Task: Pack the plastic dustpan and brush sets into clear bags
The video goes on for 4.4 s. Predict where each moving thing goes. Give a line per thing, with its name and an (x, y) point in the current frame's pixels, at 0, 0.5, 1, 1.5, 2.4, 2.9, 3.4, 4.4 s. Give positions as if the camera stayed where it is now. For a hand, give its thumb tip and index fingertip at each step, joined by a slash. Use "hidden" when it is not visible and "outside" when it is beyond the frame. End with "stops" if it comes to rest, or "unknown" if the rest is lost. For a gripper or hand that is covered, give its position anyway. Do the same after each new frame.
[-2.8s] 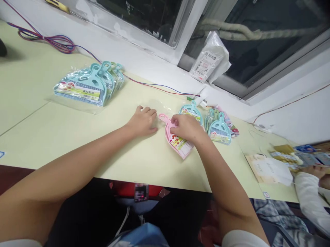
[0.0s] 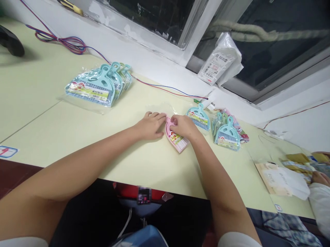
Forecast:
pink dustpan and brush set: (175, 136) (170, 134) (168, 133) (168, 131) (170, 134) (169, 134) (170, 132) (167, 128)
clear plastic bag: (162, 113) (162, 113) (161, 114) (162, 114) (156, 121) (155, 122) (158, 123) (160, 123)
left hand: (163, 132)/(167, 120) (163, 127)/(168, 123) (157, 122)/(158, 122) (163, 120)/(162, 120) (151, 116)/(149, 110) (153, 118)/(150, 111) (151, 117)/(149, 111) (150, 115)/(148, 110)
right hand: (172, 126)/(171, 123) (170, 125)/(170, 123) (169, 124)/(170, 127) (167, 123)/(168, 114) (169, 129)/(168, 112) (169, 129)/(164, 120) (171, 120)/(166, 119) (180, 114)/(179, 115)

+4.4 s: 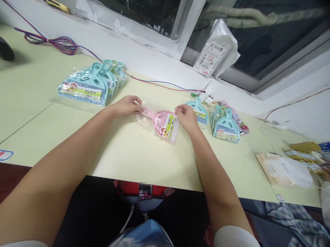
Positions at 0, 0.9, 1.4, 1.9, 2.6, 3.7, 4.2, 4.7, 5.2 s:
pink dustpan and brush set: (163, 124) (167, 116) (168, 115) (167, 115) (158, 114) (156, 116) (156, 116) (150, 120) (148, 119)
clear plastic bag: (156, 119) (158, 115) (160, 114) (163, 116) (162, 117) (160, 118) (160, 118) (153, 125) (152, 124)
left hand: (145, 112)/(143, 107) (143, 105)/(143, 103) (142, 104)/(143, 102) (145, 103)/(143, 102) (139, 101)/(137, 101) (140, 104)/(135, 103) (140, 103)/(137, 103) (139, 101)/(135, 101) (137, 102)/(138, 103)
right hand: (176, 109)/(175, 110) (173, 115)/(169, 114) (172, 112)/(169, 110) (178, 113)/(177, 114) (181, 116)/(181, 120) (176, 122)/(179, 127) (176, 123)/(178, 125) (168, 135)/(171, 139) (175, 127)/(179, 135)

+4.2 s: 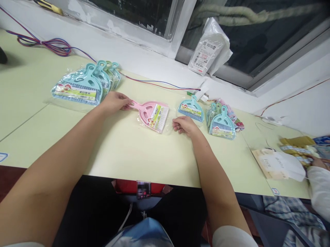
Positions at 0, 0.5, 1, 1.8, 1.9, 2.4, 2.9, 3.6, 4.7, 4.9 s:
pink dustpan and brush set: (151, 115) (146, 120) (144, 118) (74, 116) (79, 115) (128, 97) (134, 86) stops
clear plastic bag: (155, 117) (149, 124) (147, 123) (73, 122) (78, 122) (127, 102) (133, 89) stops
left hand: (135, 102)/(132, 103) (134, 101)/(130, 101) (132, 102)/(133, 102) (81, 87)/(85, 88) (86, 86)/(89, 87) (137, 79)/(135, 81) (141, 61)/(138, 61) (149, 108)/(146, 102) (156, 121)/(158, 119) (155, 120)/(158, 119)
right hand: (172, 121)/(174, 123) (163, 133)/(167, 137) (170, 125)/(175, 133) (172, 123)/(174, 130) (172, 123)/(174, 129) (172, 121)/(174, 128) (172, 120)/(173, 127) (171, 121)/(173, 126) (193, 99)/(195, 100) (190, 99)/(194, 102)

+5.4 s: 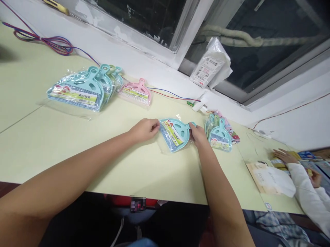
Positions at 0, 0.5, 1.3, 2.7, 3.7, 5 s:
light blue dustpan: (176, 133) (171, 127) (167, 125) (164, 123) (163, 121) (163, 121)
light blue hand brush: (177, 132) (173, 127) (169, 125) (166, 124) (165, 121) (165, 121)
clear plastic bag: (173, 135) (169, 128) (167, 126) (166, 125) (167, 124) (170, 125)
green and white label card: (173, 133) (168, 126) (164, 124) (161, 122) (160, 120) (160, 119)
left hand: (159, 128)/(160, 129) (161, 121)/(158, 125) (161, 118)/(156, 124) (162, 120)/(158, 118) (161, 118)/(158, 117) (160, 118)/(157, 116)
right hand: (189, 123)/(189, 127) (191, 123)/(190, 126) (188, 122)/(187, 126) (179, 130)/(178, 132) (181, 132)/(181, 134) (180, 128)/(180, 134)

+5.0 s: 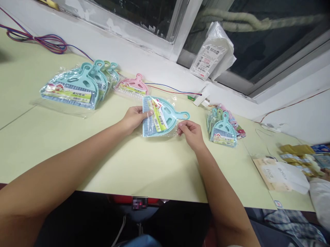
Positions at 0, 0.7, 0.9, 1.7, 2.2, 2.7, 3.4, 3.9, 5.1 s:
light blue dustpan: (160, 117) (160, 121) (163, 130) (155, 116) (156, 121) (155, 123) (158, 128) (161, 136) (160, 136)
light blue hand brush: (162, 117) (162, 122) (165, 131) (157, 116) (158, 122) (157, 124) (159, 128) (163, 135) (162, 135)
clear plastic bag: (164, 119) (169, 120) (175, 130) (186, 126) (188, 120) stops
green and white label card: (157, 115) (157, 119) (162, 128) (151, 113) (154, 117) (147, 122) (135, 124) (132, 122) (124, 113)
left hand: (156, 113)/(154, 112) (158, 116)/(156, 114) (162, 123)/(161, 122) (152, 111)/(149, 110) (154, 114)/(152, 115) (154, 117)/(145, 104) (141, 113)/(141, 107) (141, 107)/(143, 104) (155, 122)/(158, 120)
right hand: (179, 123)/(179, 130) (193, 116)/(191, 122) (187, 118)/(186, 122) (198, 120)/(203, 112) (174, 130)/(173, 121) (172, 131)/(170, 123) (176, 134)/(173, 128) (180, 137)/(175, 129) unknown

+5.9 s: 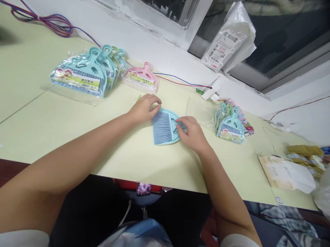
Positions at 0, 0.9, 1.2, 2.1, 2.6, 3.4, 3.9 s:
light blue dustpan: (168, 127) (168, 127) (168, 127) (177, 116) (172, 113) (184, 98) (153, 74)
light blue hand brush: (169, 126) (169, 126) (169, 126) (181, 116) (177, 114) (208, 108) (182, 121)
left hand: (160, 107)/(162, 106) (160, 107)/(162, 106) (158, 106)/(160, 105) (155, 104)/(158, 99) (181, 139)/(181, 131) (174, 117)/(174, 123) (147, 82)/(156, 95)
right hand: (179, 128)/(174, 126) (140, 220)/(146, 220) (181, 126)/(178, 125) (187, 126)/(188, 123) (177, 127)/(176, 123) (190, 115)/(191, 121) (179, 127)/(185, 132)

